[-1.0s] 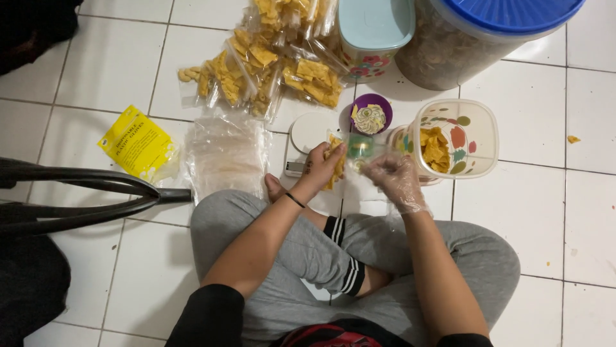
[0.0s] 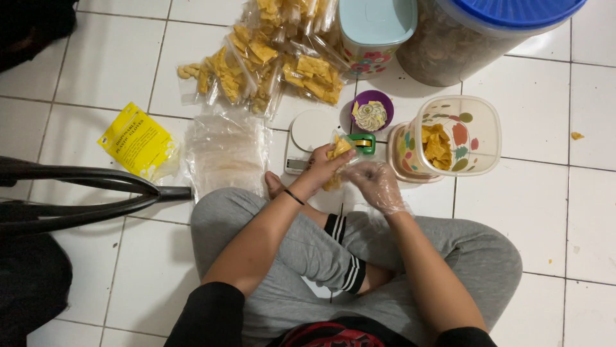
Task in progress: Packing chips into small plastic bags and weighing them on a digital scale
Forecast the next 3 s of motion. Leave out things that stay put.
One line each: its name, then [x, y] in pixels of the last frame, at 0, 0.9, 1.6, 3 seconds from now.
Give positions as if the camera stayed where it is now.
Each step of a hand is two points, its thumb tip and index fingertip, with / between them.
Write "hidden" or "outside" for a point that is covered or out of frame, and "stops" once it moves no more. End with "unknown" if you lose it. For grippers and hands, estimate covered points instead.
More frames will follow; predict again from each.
left hand: [358, 152]/[347, 152] [339, 137]/[337, 149] [337, 136]/[340, 154] [322, 135]/[311, 120]
right hand: [344, 174]/[345, 175] [372, 172]/[359, 160] [349, 170]/[354, 166] [374, 150]/[365, 155]

